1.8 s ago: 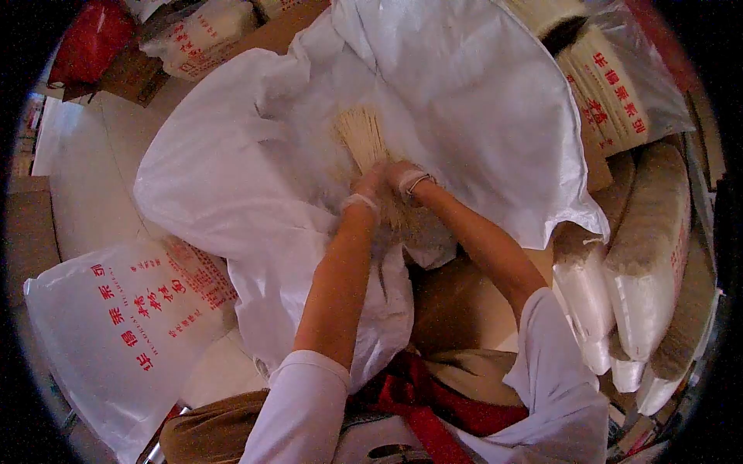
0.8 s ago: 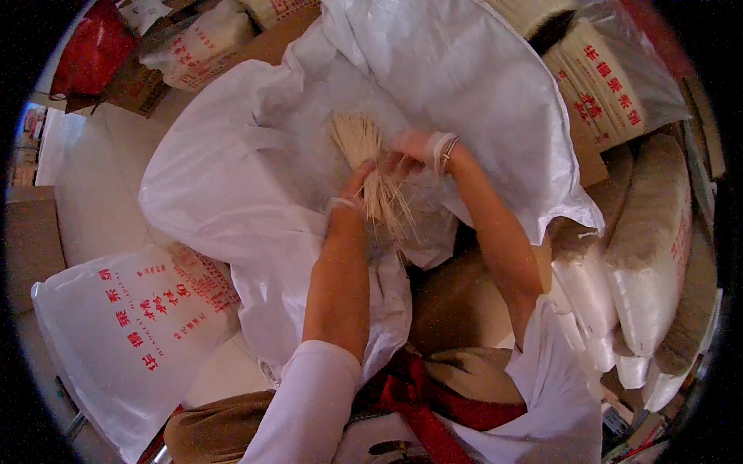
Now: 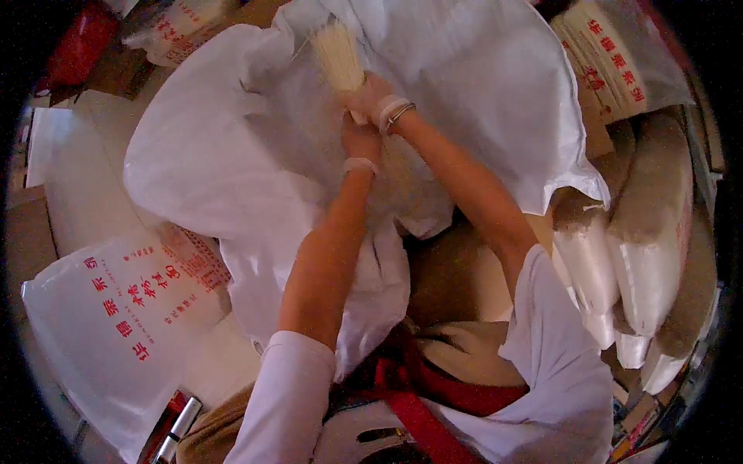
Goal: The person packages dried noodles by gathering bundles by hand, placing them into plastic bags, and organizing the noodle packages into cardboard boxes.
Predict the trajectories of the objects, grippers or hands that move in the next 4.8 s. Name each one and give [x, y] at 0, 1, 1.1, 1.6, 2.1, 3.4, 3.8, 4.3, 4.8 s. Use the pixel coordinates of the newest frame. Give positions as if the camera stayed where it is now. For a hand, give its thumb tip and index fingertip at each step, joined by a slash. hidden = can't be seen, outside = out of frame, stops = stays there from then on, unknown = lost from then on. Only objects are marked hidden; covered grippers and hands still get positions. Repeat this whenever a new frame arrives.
thick bundle of dried noodles: [351, 88] [374, 100] [372, 102] [370, 111] [412, 51] [369, 65] [364, 121] [352, 158] [336, 96]
left hand: [377, 113]/[362, 107] [376, 113]/[363, 100] [376, 111]/[366, 97] [376, 122]/[369, 109] [378, 129]/[351, 111] [400, 112]/[370, 64] [389, 131]/[366, 123] [370, 163]/[373, 161] [356, 111]/[357, 107]
right hand: [331, 103]/[347, 94] [350, 102]/[361, 82] [351, 106]/[360, 85] [346, 115]/[361, 90] [400, 24]/[407, 12] [347, 44]/[355, 50] [339, 90]/[344, 91] [372, 101]/[378, 100] [366, 48]/[359, 52]

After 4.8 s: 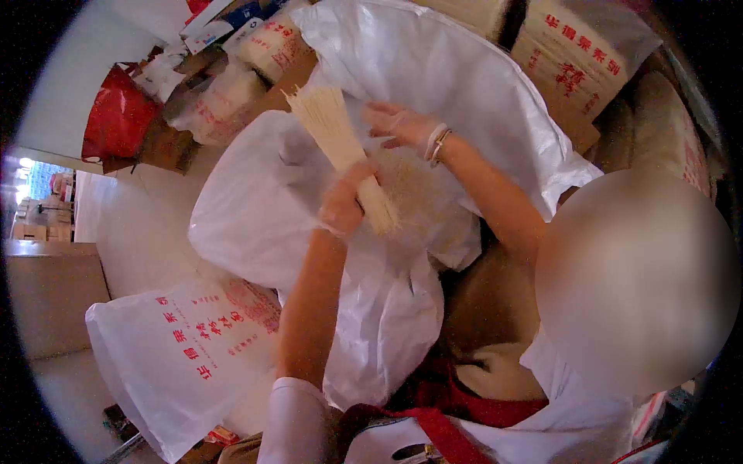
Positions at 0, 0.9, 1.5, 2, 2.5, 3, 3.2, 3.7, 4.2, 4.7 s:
thick bundle of dried noodles: [352, 160] [317, 148] [368, 132] [383, 163] [386, 155] [394, 115] [398, 108] [409, 79] [270, 7] [84, 350]
translucent plastic bag with red lettering: [186, 351] [186, 351] [186, 351] [186, 351] [186, 351] [186, 351] [186, 351] [186, 351] [186, 351] [158, 336]
left hand: [369, 169]/[369, 166] [336, 143]/[333, 138] [387, 152]/[374, 140] [385, 176]/[369, 165] [375, 175]/[362, 164] [339, 146]/[380, 144] [347, 170]/[387, 172] [375, 200]/[377, 186] [355, 241]/[349, 226] outside
right hand: [367, 118]/[365, 120] [401, 204]/[398, 188] [341, 150]/[355, 121] [365, 166]/[378, 143] [372, 159]/[383, 144] [376, 84]/[370, 85] [383, 69]/[378, 70] [396, 33]/[396, 46] outside [57, 348]/[59, 337]

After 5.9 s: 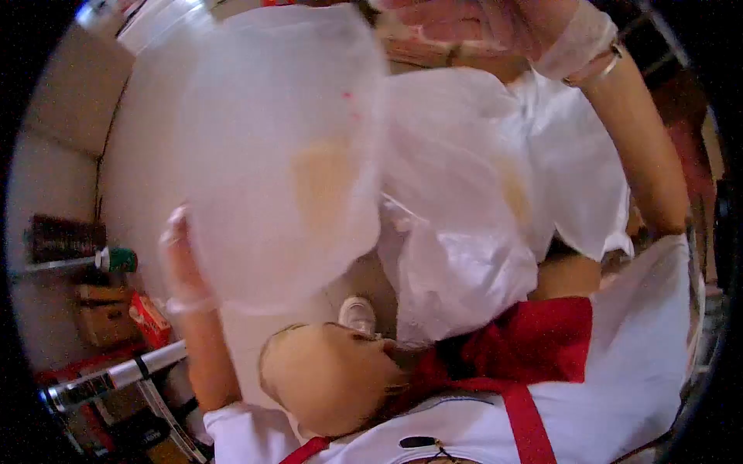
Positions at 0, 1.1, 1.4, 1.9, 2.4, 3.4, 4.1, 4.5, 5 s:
translucent plastic bag with red lettering: [284, 162] [315, 166] stops
left hand: [176, 215]/[187, 201] [485, 162]/[480, 161] [482, 160]/[477, 157] [486, 180]/[481, 175] [496, 186]/[492, 178] [484, 180]/[479, 172] [485, 178]/[476, 172] [497, 153]/[500, 159] [494, 176]/[491, 172]
right hand: outside [502, 198]/[502, 197] [526, 174]/[527, 174] [518, 167]/[517, 166] [508, 173]/[507, 176] [502, 180]/[508, 181] [501, 179]/[506, 182] [507, 178]/[507, 177] [520, 178]/[515, 171]

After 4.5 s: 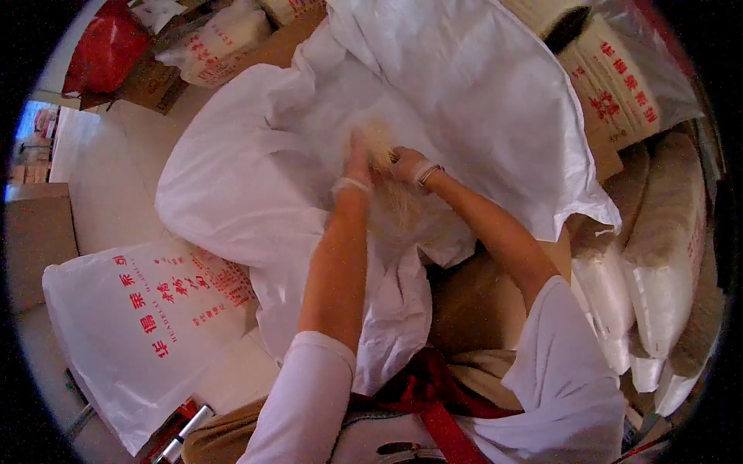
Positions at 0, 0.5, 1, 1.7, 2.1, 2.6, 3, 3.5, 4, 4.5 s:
thin ragged bundle of dried noodles: hidden hidden [390, 173] [442, 118] [378, 161] [392, 157] [399, 154] [388, 149] [389, 156] [402, 136]
left hand: [362, 136]/[376, 137] [373, 166]/[371, 159] [368, 165]/[372, 162] [372, 171]/[371, 166] [380, 172]/[373, 163] [391, 147]/[398, 151] [374, 162]/[368, 159] [383, 147]/[379, 134] [383, 137]/[389, 138] [344, 135]/[356, 133]
right hand: [377, 172]/[388, 163] [391, 169]/[394, 150] [402, 195]/[408, 191] [437, 143]/[437, 141] [374, 178]/[380, 173] [381, 182]/[372, 171] [397, 167]/[398, 154] [386, 165]/[385, 161] [376, 151]/[373, 157] [385, 115]/[382, 120]

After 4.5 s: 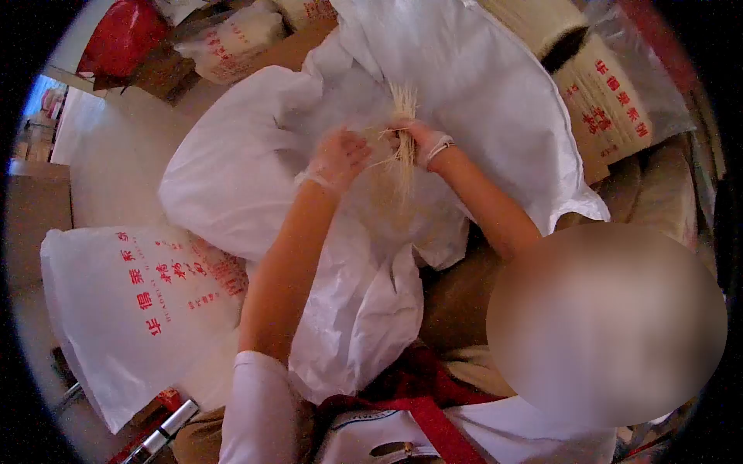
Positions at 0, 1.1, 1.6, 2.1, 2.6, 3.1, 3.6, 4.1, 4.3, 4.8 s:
thick bundle of dried noodles: hidden [125, 362] [135, 347] [128, 347] [135, 357] [127, 343] [139, 345] [151, 346] [156, 346] [125, 350]
thin ragged bundle of dried noodles: [404, 142] hidden hidden [33, 328] hidden hidden hidden hidden hidden hidden
translucent plastic bag with red lettering: [139, 307] [112, 293] [122, 284] [116, 301] [110, 304] [123, 338] [142, 341] [156, 342] [163, 346] [123, 350]
left hand: [349, 138]/[361, 137] [38, 326]/[40, 306] [53, 313]/[57, 309] [52, 324]/[57, 317] [51, 322]/[54, 305] [58, 325]/[62, 311] [163, 307]/[172, 294] [149, 318]/[161, 300] [171, 319]/[185, 302] [58, 359]/[62, 330]

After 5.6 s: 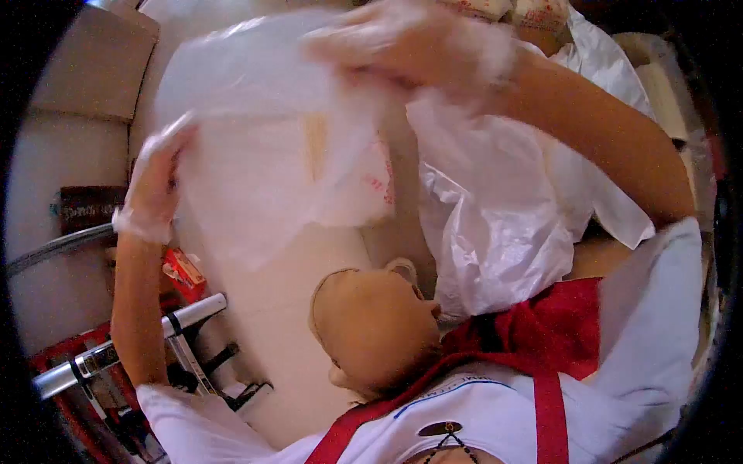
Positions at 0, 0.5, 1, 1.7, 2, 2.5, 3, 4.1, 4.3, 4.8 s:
thick bundle of dried noodles: [317, 147] [302, 143] [257, 121] [237, 135] [270, 114] [351, 150] hidden hidden hidden hidden
translucent plastic bag with red lettering: [284, 139] [289, 138] [290, 152] [317, 119] [306, 120] [358, 126] [275, 155] [335, 119] stops
large white woven sack: [522, 186] [522, 186] [522, 186] [522, 186] [522, 186] [522, 186] [522, 186] [522, 186] [589, 165] [588, 176]
left hand: [202, 122]/[215, 123] [182, 120]/[196, 130] [205, 103]/[223, 123] [202, 90]/[218, 88] [184, 111]/[211, 106] [268, 177]/[287, 166] [303, 242]/[319, 243] [506, 155]/[472, 154] [483, 171]/[453, 180] [490, 167]/[488, 176]
right hand: [310, 63]/[362, 84] [338, 65]/[381, 99] [372, 61]/[396, 90] [350, 13]/[384, 42] [346, 26]/[369, 55] [419, 127]/[418, 139] [468, 115]/[462, 117] [655, 136]/[668, 132] [656, 150]/[662, 147] [661, 145]/[661, 136]

